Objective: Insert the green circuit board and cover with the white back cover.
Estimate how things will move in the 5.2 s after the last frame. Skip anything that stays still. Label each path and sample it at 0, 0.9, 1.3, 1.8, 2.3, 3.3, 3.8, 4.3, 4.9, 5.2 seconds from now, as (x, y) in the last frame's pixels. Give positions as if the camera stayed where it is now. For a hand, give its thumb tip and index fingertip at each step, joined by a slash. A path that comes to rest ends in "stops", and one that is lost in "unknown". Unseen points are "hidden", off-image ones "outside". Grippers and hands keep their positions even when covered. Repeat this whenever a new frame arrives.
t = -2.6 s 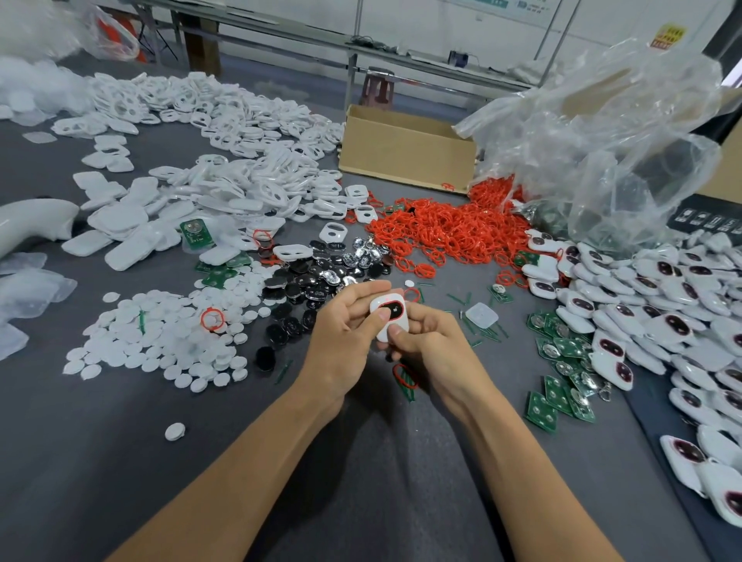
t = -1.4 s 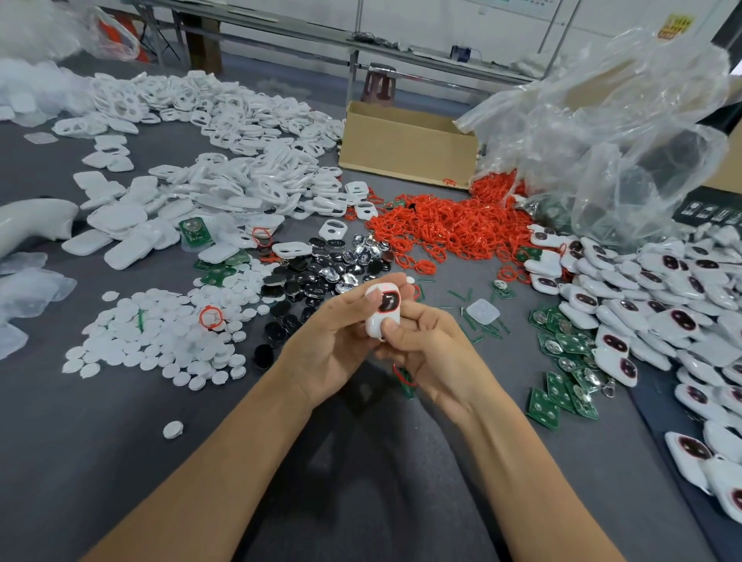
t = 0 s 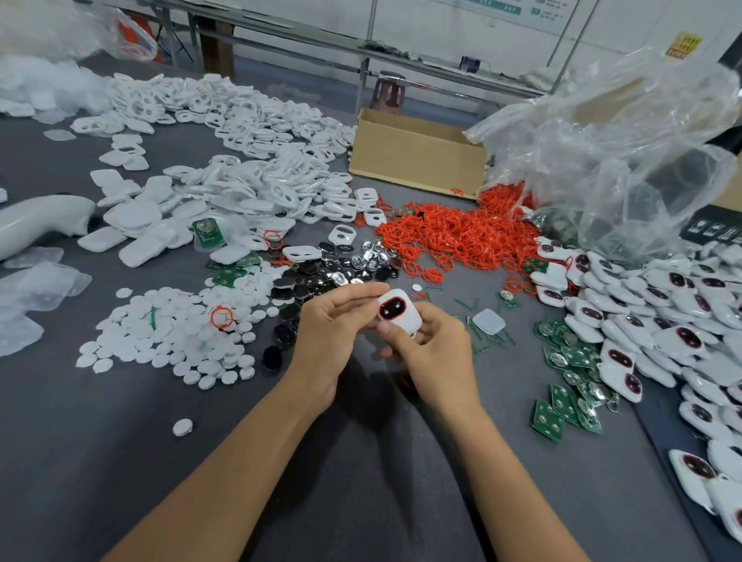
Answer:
white device with red-ringed black face: (399, 313) (403, 318) (396, 318) (421, 288) (387, 321) (406, 324) (412, 310) (407, 322) (405, 318) (410, 315)
left hand: (376, 305)/(388, 289) (386, 308)/(395, 296) (379, 308)/(387, 291) (362, 286)/(375, 283) (357, 289)/(369, 282) (385, 316)/(392, 291) (386, 320)/(391, 293) (384, 324)/(395, 295) (383, 319)/(391, 292) (387, 316)/(391, 292)
right hand: (379, 323)/(386, 319) (400, 327)/(385, 324) (387, 328)/(388, 313) (399, 306)/(429, 271) (376, 342)/(379, 300) (408, 335)/(397, 313) (394, 323)/(414, 289) (408, 336)/(400, 312) (405, 332)/(398, 308) (408, 331)/(403, 305)

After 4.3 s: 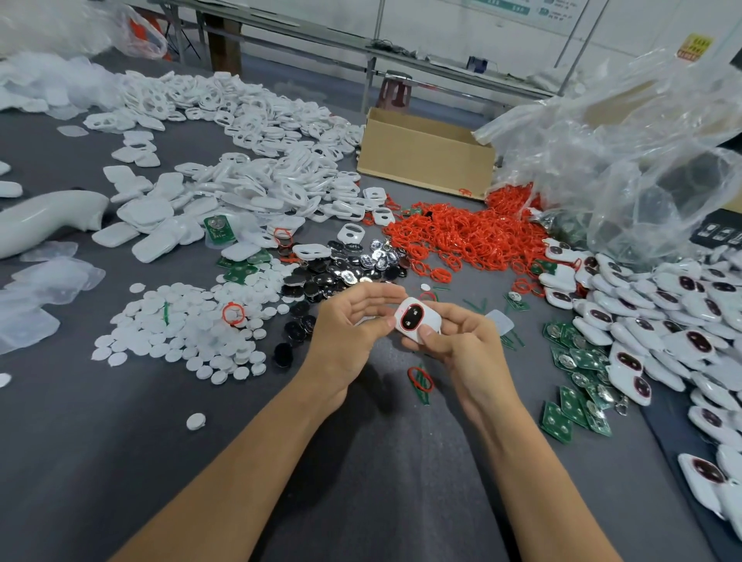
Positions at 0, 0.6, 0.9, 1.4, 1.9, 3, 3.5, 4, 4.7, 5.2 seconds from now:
white device with red-ringed black face: (417, 321) (415, 317) (420, 314) (426, 310) (422, 320) (427, 299) (409, 306) (409, 325) stops
left hand: (394, 323)/(405, 294) (393, 318)/(402, 291) (397, 315)/(401, 291) (394, 317)/(397, 290) (409, 322)/(411, 288) (407, 290)/(434, 299) (394, 297)/(408, 287) (403, 323)/(414, 285) (401, 317)/(409, 281) (404, 312)/(418, 286)
right hand: (417, 336)/(410, 311) (414, 332)/(408, 307) (418, 330)/(413, 304) (425, 318)/(419, 296) (423, 331)/(414, 309) (418, 308)/(425, 295) (406, 318)/(402, 290) (405, 336)/(395, 317) stops

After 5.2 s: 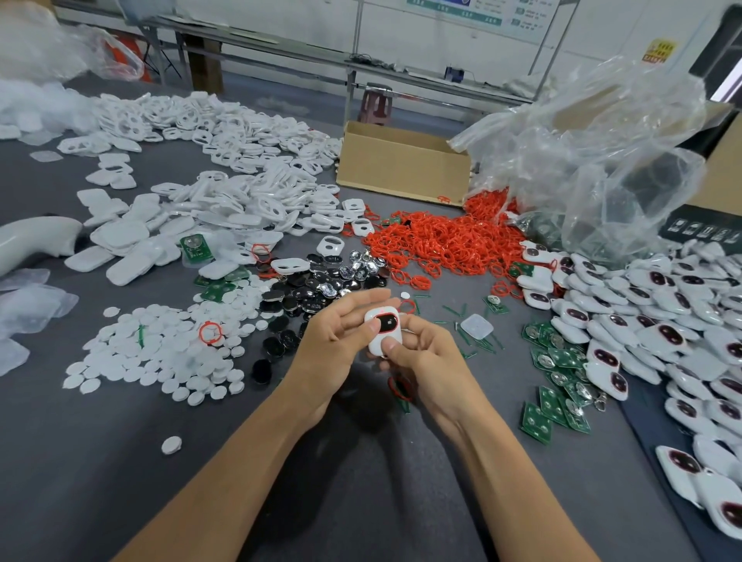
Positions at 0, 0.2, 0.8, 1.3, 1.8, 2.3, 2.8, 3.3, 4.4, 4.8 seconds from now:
left hand: (381, 322)/(394, 296) (387, 328)/(401, 300) (379, 325)/(389, 297) (343, 300)/(347, 283) (348, 304)/(354, 288) (350, 304)/(356, 289) (352, 307)/(358, 291) (353, 310)/(359, 291) (354, 306)/(358, 289) (367, 321)/(371, 294)
right hand: (381, 343)/(369, 324) (387, 349)/(371, 328) (385, 339)/(382, 314) (383, 341)/(370, 323) (383, 335)/(383, 319) (388, 346)/(380, 322) (377, 341)/(372, 318) (369, 358)/(374, 303) (381, 349)/(382, 299) (379, 347)/(378, 294)

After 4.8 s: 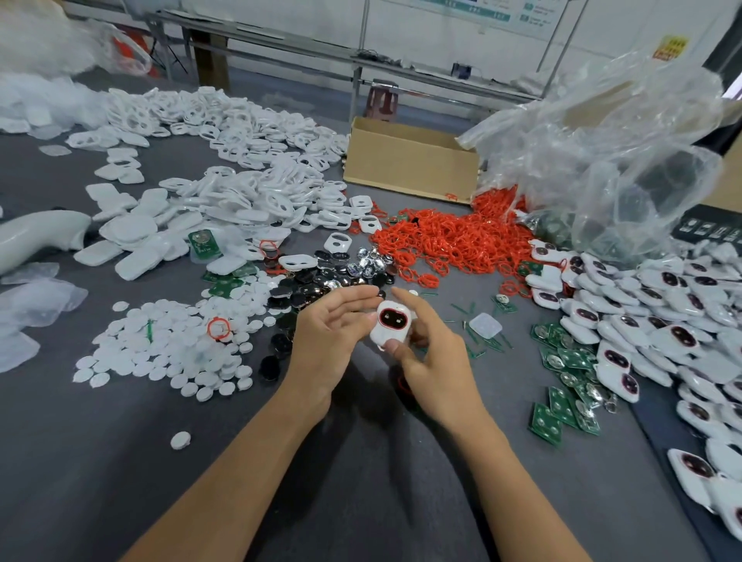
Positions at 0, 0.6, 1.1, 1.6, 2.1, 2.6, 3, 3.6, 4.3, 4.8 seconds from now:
left hand: (375, 319)/(380, 292) (384, 326)/(392, 301) (379, 324)/(389, 297) (378, 321)/(388, 296) (378, 320)/(389, 296) (386, 329)/(397, 303) (381, 328)/(392, 301) (391, 324)/(393, 304) (395, 328)/(398, 312) (395, 326)/(398, 307)
right hand: (387, 345)/(387, 292) (391, 341)/(389, 314) (387, 337)/(386, 309) (390, 337)/(385, 305) (392, 339)/(385, 301) (395, 344)/(395, 310) (392, 338)/(389, 309) (390, 340)/(381, 312) (384, 345)/(375, 312) (383, 340)/(373, 312)

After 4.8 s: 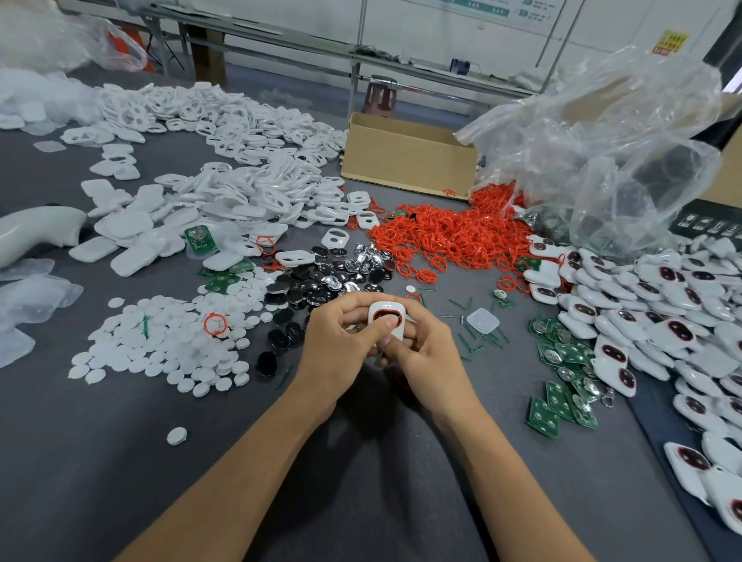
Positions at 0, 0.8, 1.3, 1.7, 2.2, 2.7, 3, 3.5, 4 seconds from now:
left hand: (392, 322)/(395, 302) (387, 312)/(394, 300) (387, 316)/(397, 300) (381, 319)/(392, 304) (390, 316)/(392, 301) (323, 271)/(347, 268) (364, 303)/(379, 296) (374, 315)/(386, 297) (371, 313)/(382, 299)
right hand: (380, 336)/(370, 307) (379, 331)/(372, 305) (383, 332)/(377, 307) (375, 337)/(370, 309) (375, 336)/(382, 293) (374, 332)/(386, 287) (379, 335)/(382, 305) stops

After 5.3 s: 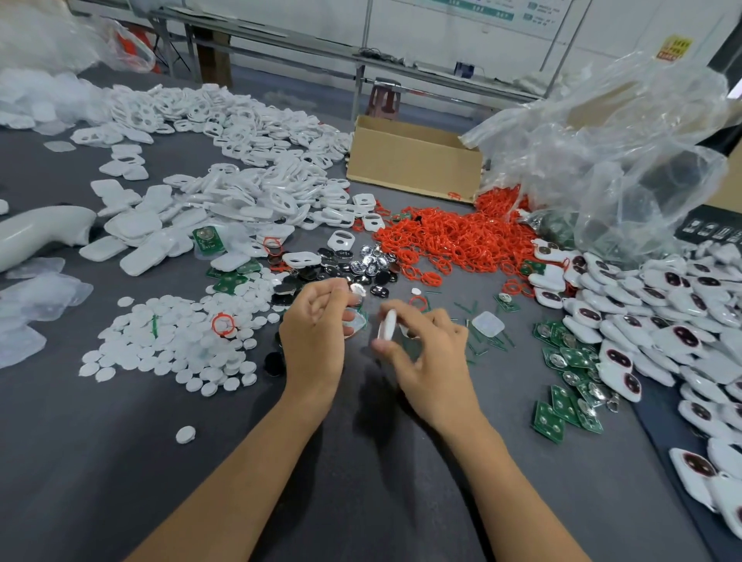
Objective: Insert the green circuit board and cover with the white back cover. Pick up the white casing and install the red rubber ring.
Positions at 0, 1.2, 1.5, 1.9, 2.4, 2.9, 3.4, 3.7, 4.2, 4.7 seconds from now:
white device with red-ringed black face: (387, 326) (407, 318) (403, 317) (404, 318) (472, 308) hidden hidden hidden hidden hidden
white casing with oval opening: (341, 240) (341, 240) (341, 240) (341, 240) (341, 240) (341, 240) (341, 240) (341, 240) (340, 238) (371, 302)
left hand: (338, 284)/(345, 283) (344, 285)/(357, 289) (348, 287)/(363, 293) (350, 286)/(366, 295) (348, 286)/(364, 292) (348, 284)/(364, 291) (347, 287)/(354, 286) (359, 288)/(367, 292) (364, 292)/(370, 291) (384, 294)/(398, 288)
right hand: (372, 337)/(379, 305) (405, 329)/(403, 302) (402, 330)/(400, 302) (403, 331)/(401, 303) (477, 309)/(476, 294) (620, 324)/(645, 287) (442, 307)/(418, 276) (401, 287)/(387, 264) (332, 242)/(348, 237) (375, 284)/(380, 283)

